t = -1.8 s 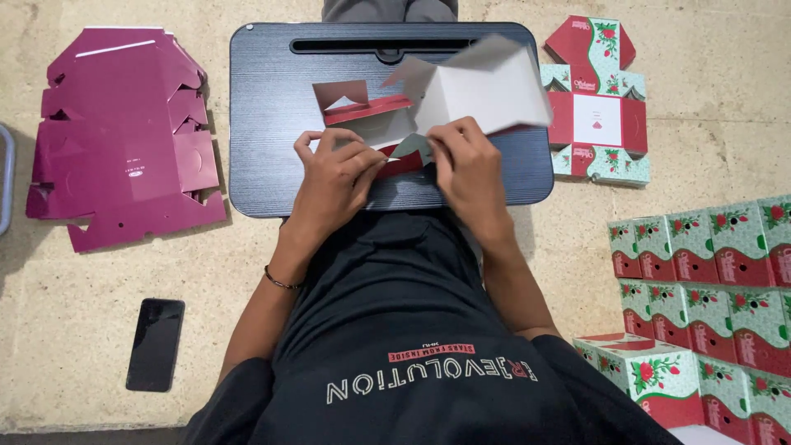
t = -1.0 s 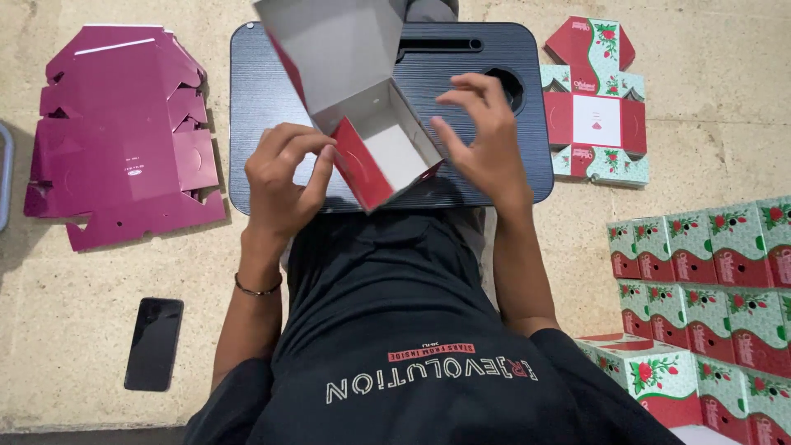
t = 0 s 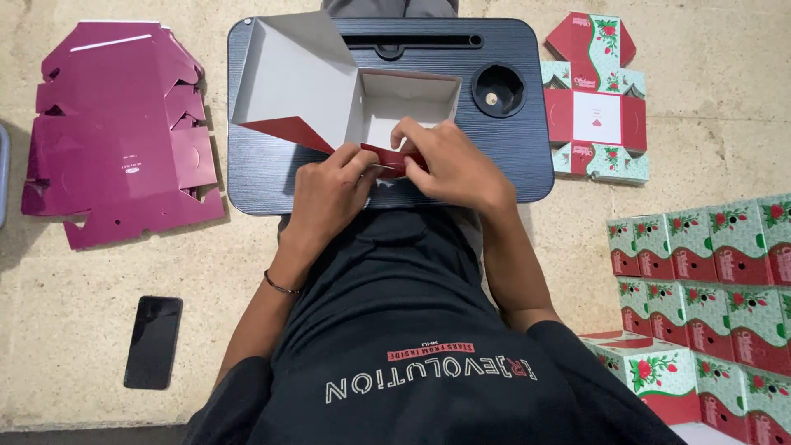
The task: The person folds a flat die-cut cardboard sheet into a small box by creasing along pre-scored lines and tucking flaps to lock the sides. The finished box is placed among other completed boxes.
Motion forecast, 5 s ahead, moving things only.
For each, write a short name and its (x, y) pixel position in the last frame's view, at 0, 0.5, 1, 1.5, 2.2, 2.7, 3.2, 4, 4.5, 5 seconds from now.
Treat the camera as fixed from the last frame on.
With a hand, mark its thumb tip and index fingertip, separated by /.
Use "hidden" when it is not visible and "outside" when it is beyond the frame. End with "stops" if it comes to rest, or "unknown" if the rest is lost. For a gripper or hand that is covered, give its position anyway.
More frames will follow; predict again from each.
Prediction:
red and green floral cardboard box: (377, 114) (376, 116) (377, 113) (383, 114) (387, 111) (389, 107) (384, 95) (382, 91) (386, 93) (388, 87)
left hand: (373, 170)/(373, 161) (371, 160)/(365, 155) (382, 162)/(384, 156) (381, 157)/(385, 155) (380, 155)/(383, 159) (385, 160)/(388, 166) (379, 142)/(393, 132) (374, 141)/(384, 142) (373, 139)/(381, 140) (381, 139)/(380, 133)
right hand: (406, 165)/(398, 148) (405, 161)/(396, 149) (401, 159)/(394, 150) (412, 171)/(415, 165) (419, 161)/(417, 160) (411, 155)/(412, 157) (413, 148)/(399, 119) (404, 139)/(407, 141) (406, 140)/(413, 146) (401, 140)/(405, 144)

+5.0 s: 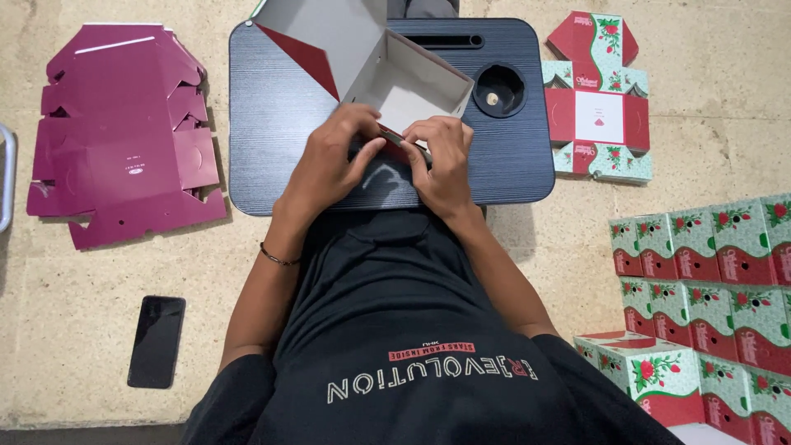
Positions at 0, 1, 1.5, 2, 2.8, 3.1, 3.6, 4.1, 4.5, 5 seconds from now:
red and green floral cardboard box: (387, 87) (394, 87) (397, 85) (391, 101) (399, 100) (395, 124) (396, 123) (396, 121) (398, 119) (404, 112)
left hand: (380, 138)/(379, 132) (366, 127)/(371, 123) (369, 129)/(372, 127) (344, 105)/(342, 90) (344, 59)/(321, 87) (342, 105)/(323, 128) (335, 116)/(335, 139) (345, 133)/(336, 142) (349, 131)/(344, 115) (358, 144)/(360, 136)
right hand: (399, 140)/(404, 143) (405, 135)/(405, 139) (394, 135)/(395, 133) (422, 130)/(429, 123) (468, 65)/(477, 84) (440, 108)/(458, 131) (439, 121)/(449, 145) (438, 139)/(452, 143) (451, 147)/(458, 123) (447, 150)/(446, 142)

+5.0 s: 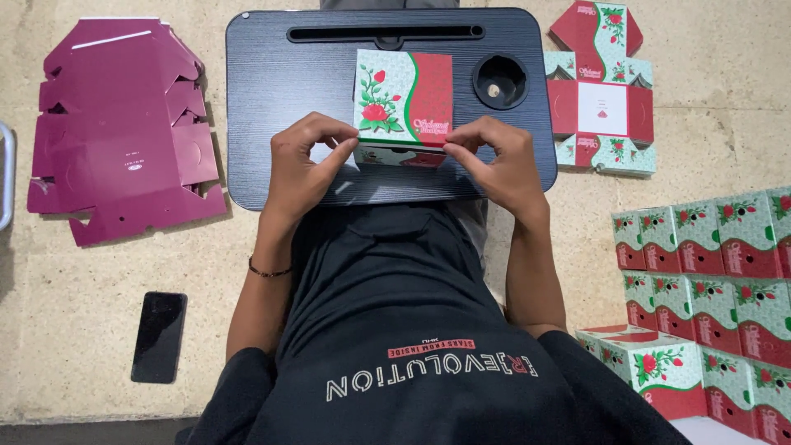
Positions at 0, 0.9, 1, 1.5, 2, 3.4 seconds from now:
red and green floral cardboard box: (403, 106) (411, 111) (413, 110) (414, 117) (405, 115) (386, 88)
left hand: (357, 139)/(358, 131) (358, 133)/(360, 128) (358, 133)/(360, 130) (358, 137)/(357, 132) (361, 139)/(347, 122) (398, 158)/(343, 88)
right hand: (447, 145)/(446, 136) (445, 159)/(445, 152) (445, 159)/(446, 152) (442, 164)/(440, 149) (449, 137)/(458, 105) (464, 141)/(465, 89)

